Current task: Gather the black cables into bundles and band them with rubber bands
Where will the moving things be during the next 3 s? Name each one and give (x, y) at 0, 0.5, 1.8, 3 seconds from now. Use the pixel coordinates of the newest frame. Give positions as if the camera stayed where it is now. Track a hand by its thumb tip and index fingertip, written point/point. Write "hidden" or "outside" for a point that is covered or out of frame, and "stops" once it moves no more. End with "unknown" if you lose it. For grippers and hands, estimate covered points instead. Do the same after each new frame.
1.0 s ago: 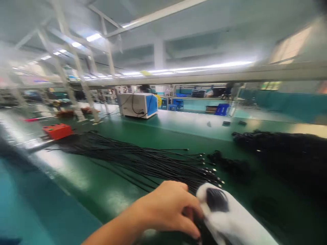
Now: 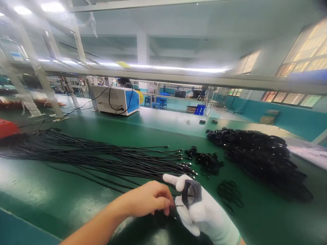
black cable: (191, 193) (186, 197) (171, 194) (170, 194)
black rubber band: (180, 205) (183, 198) hidden hidden
left hand: (167, 205)/(171, 209) (177, 187)/(174, 183) (162, 189)/(176, 184) (163, 189)/(171, 179)
right hand: (186, 216)/(176, 191) (182, 217)/(171, 189) (169, 208)/(162, 189) (170, 194)/(164, 190)

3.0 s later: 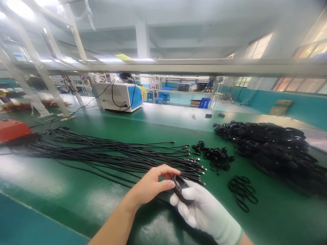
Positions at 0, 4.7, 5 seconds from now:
left hand: (174, 185)/(181, 175) (193, 191)/(195, 190) (194, 186)/(196, 194)
right hand: (182, 190)/(174, 185) (194, 203)/(186, 218) (193, 203)/(180, 216)

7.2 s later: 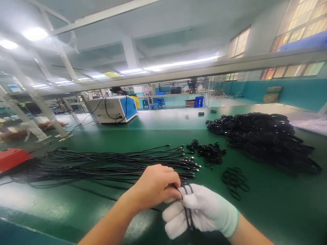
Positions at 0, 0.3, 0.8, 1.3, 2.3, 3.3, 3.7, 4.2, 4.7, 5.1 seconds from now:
black cable: (188, 208) (190, 205) (189, 192) (189, 203) (182, 205) (178, 214) (185, 218) (183, 205) (186, 210) (189, 222)
left hand: (183, 195)/(177, 192) (176, 180)/(181, 185) (178, 210)/(174, 221) (163, 186)/(169, 189) (165, 191)/(172, 195) (177, 202)/(172, 198) (178, 202)/(176, 199) (174, 206)/(176, 199) (177, 210)/(181, 205) (181, 213)/(194, 202)

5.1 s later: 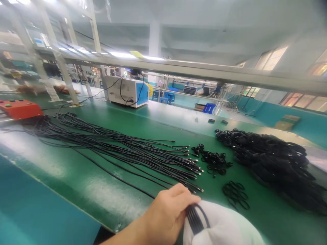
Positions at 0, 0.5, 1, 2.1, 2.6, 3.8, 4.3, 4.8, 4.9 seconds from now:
black cable: (196, 219) (189, 223) (183, 200) (182, 194) (193, 186) (201, 183) (197, 183) (185, 187) (184, 187)
black rubber band: hidden hidden hidden hidden hidden (190, 181) (189, 192) (187, 205) (185, 203)
left hand: (187, 208)/(203, 202) (181, 204)/(197, 208) (176, 189)/(188, 197) (174, 183)/(177, 186) (183, 176)/(185, 172) (189, 179)/(184, 184) (174, 209)/(179, 210) (185, 209)/(188, 185) (181, 207)/(183, 188)

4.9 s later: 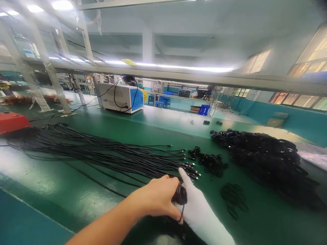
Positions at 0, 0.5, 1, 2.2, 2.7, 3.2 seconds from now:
black cable: (180, 195) (197, 195) (192, 194) (177, 190) (173, 194) (175, 193)
black rubber band: (182, 212) (189, 196) (190, 193) hidden hidden hidden
left hand: (178, 217)/(179, 197) (176, 201)/(176, 193) (174, 183)/(183, 171) (178, 189)/(175, 193) (165, 183)/(177, 181) (169, 191)/(179, 178)
right hand: (168, 202)/(168, 177) (202, 215)/(182, 184) (192, 209)/(174, 181) (175, 201)/(169, 186) (174, 204)/(166, 182) (179, 191)/(165, 187)

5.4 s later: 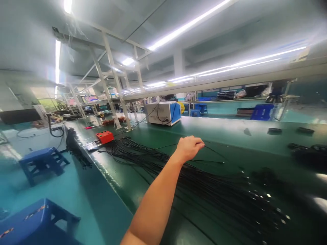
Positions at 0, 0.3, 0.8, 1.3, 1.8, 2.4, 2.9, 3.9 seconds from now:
black cable: (197, 144) (226, 168) (268, 238) (250, 199) outside outside outside outside
left hand: (205, 147)/(206, 148) (214, 161)/(219, 166) (260, 222)/(266, 235) (220, 189)/(222, 193) outside (230, 195)/(232, 205) outside/(260, 238) outside/(263, 243)

